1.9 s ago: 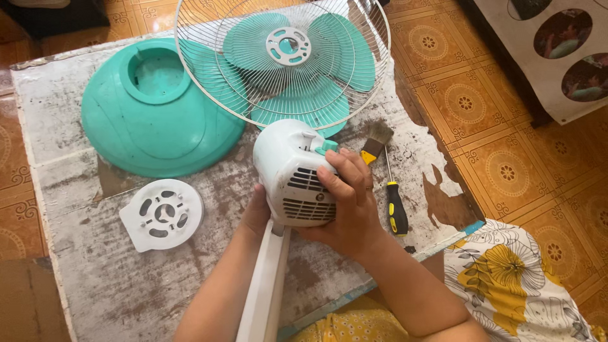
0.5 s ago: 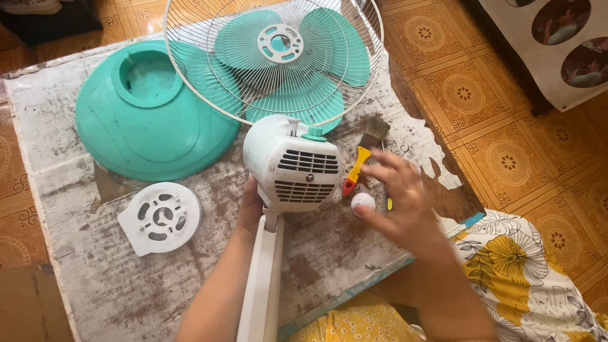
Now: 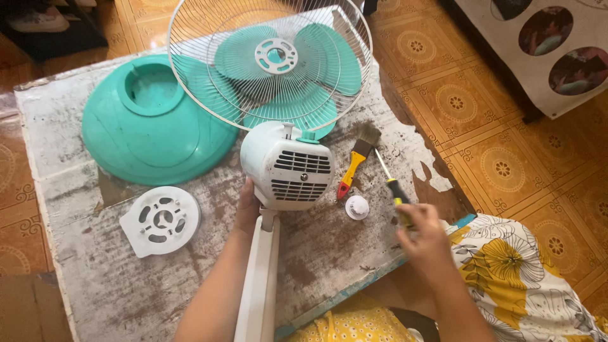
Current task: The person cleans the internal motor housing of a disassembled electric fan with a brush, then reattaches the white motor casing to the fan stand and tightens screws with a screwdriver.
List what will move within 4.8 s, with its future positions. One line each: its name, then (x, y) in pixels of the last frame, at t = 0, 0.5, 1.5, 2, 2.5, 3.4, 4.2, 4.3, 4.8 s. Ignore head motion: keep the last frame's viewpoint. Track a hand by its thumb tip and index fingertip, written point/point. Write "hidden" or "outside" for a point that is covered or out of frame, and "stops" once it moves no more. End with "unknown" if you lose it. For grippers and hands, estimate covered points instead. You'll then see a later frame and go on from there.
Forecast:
black and yellow screwdriver: (395, 189) (419, 229) (374, 238) (366, 237) (351, 253) (368, 248) (355, 252) (351, 249) (361, 233)
right hand: (399, 227)/(397, 207) (456, 270)/(527, 267) (414, 272)/(472, 254) (396, 270)/(417, 231) (402, 305)/(403, 289) (426, 308)/(420, 308) (406, 337)/(410, 311) (387, 309)/(404, 275) (434, 274)/(420, 233)

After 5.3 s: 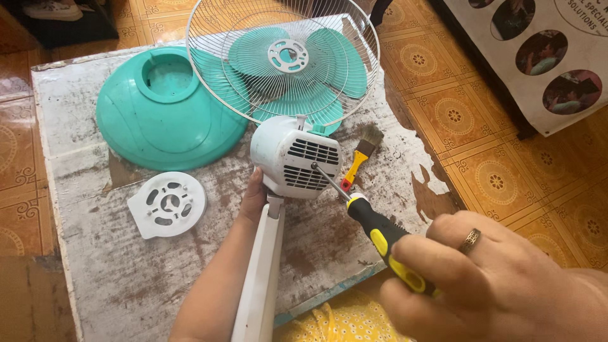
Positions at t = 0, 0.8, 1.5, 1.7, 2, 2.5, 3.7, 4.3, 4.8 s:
black and yellow screwdriver: (366, 215) (378, 200) (379, 202) (376, 206) (373, 205) (370, 204) (375, 206) (372, 207) (367, 220)
right hand: (401, 302)/(406, 294) (399, 257)/(437, 206) (420, 265)/(420, 231) (418, 276)/(404, 250) (399, 289)/(404, 241) (392, 271)/(409, 224) (431, 278)/(409, 252) (414, 280)/(436, 229) (417, 310)/(408, 295)

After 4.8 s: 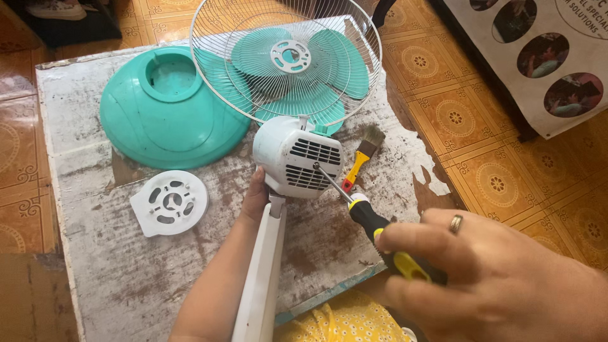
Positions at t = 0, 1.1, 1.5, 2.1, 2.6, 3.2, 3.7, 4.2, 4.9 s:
black and yellow screwdriver: (368, 218) (382, 199) (377, 211) (382, 184) (381, 198) (383, 194) (390, 199) (388, 205) (382, 208)
right hand: (417, 307)/(408, 291) (397, 262)/(409, 210) (399, 279)/(423, 229) (405, 229)/(427, 176) (412, 251)/(418, 217) (405, 251)/(419, 198) (420, 249)/(424, 212) (420, 271)/(418, 235) (414, 274)/(416, 233)

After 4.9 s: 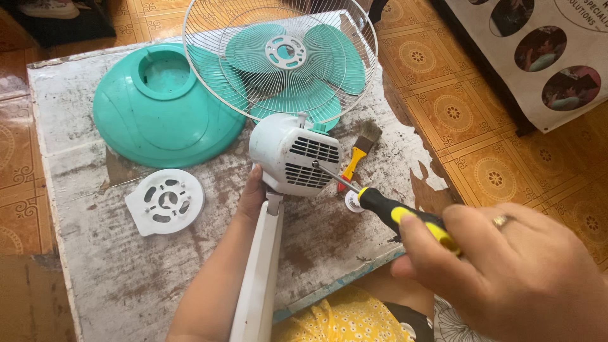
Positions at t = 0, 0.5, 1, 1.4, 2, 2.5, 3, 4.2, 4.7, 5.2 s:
white fan motor housing with stand: (291, 165) (291, 167) (290, 166) (290, 166) (286, 170) (289, 161) (294, 158) (296, 175) (287, 180) (279, 177)
black and yellow screwdriver: (379, 205) (380, 208) (382, 212) (440, 168) (390, 192) stops
left hand: (258, 166)/(275, 149) (258, 167)/(278, 149) (259, 166)/(278, 149) (255, 166)/(271, 153) (250, 171)/(267, 161) (243, 168)/(273, 155) (236, 158)/(282, 148) (256, 155)/(277, 144) (234, 155)/(275, 142) (233, 158)/(263, 141)
right hand: (412, 271)/(413, 229) (416, 274)/(422, 232) (417, 276)/(417, 246) (474, 186)/(476, 186) (332, 221)/(371, 155) (286, 183)/(324, 129) (291, 179)/(337, 134) (310, 212)/(353, 147) (280, 214)/(327, 159) (278, 207)/(309, 140)

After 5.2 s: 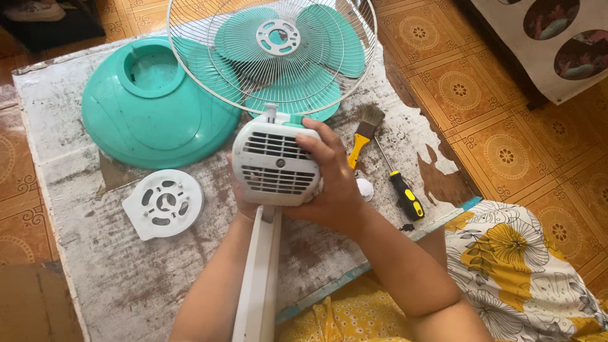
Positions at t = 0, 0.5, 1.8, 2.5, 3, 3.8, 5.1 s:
white fan motor housing with stand: (275, 174) (295, 171) (163, 121) (263, 141) (275, 149) (281, 157) (299, 154)
left hand: (229, 156)/(258, 137) (230, 150)/(271, 133) (111, 140)/(183, 111) (176, 138)/(240, 105) (187, 129)/(253, 92) (194, 163)/(255, 123) (236, 140)/(263, 119)
right hand: (275, 207)/(301, 136) (296, 207)/(335, 138) (292, 326)/(277, 229) (320, 307)/(308, 229) (311, 230)/(388, 194) (293, 214)/(311, 141) (321, 230)/(375, 197)

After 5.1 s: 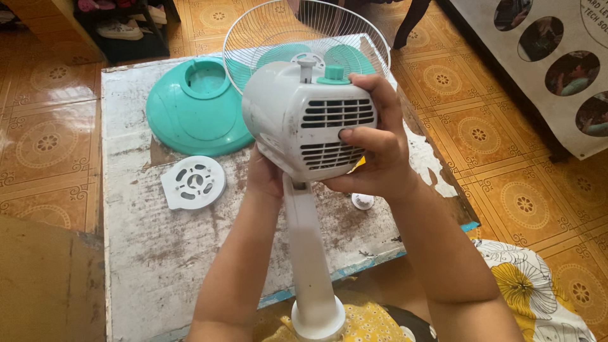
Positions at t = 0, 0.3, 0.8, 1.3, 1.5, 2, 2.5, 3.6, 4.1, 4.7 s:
white fan motor housing with stand: (308, 133) (300, 132) (296, 132) (299, 137) (293, 138) (293, 142) (291, 139) (275, 132) stops
left hand: (264, 128)/(287, 116) (262, 128)/(286, 120) (260, 126)/(280, 118) (252, 124)/(279, 113) (257, 125)/(281, 116) (243, 120)/(279, 112) (209, 131)/(263, 111) (246, 144)/(267, 130) (246, 141)/(274, 125) (248, 142)/(274, 124)
right hand: (313, 176)/(345, 133) (308, 176)/(331, 129) (302, 169)/(321, 124) (312, 179)/(327, 136) (309, 184)/(324, 146) (307, 192)/(330, 161) (302, 181)/(327, 151) (284, 156)/(276, 93) (285, 156)/(281, 92) (286, 135)/(304, 89)

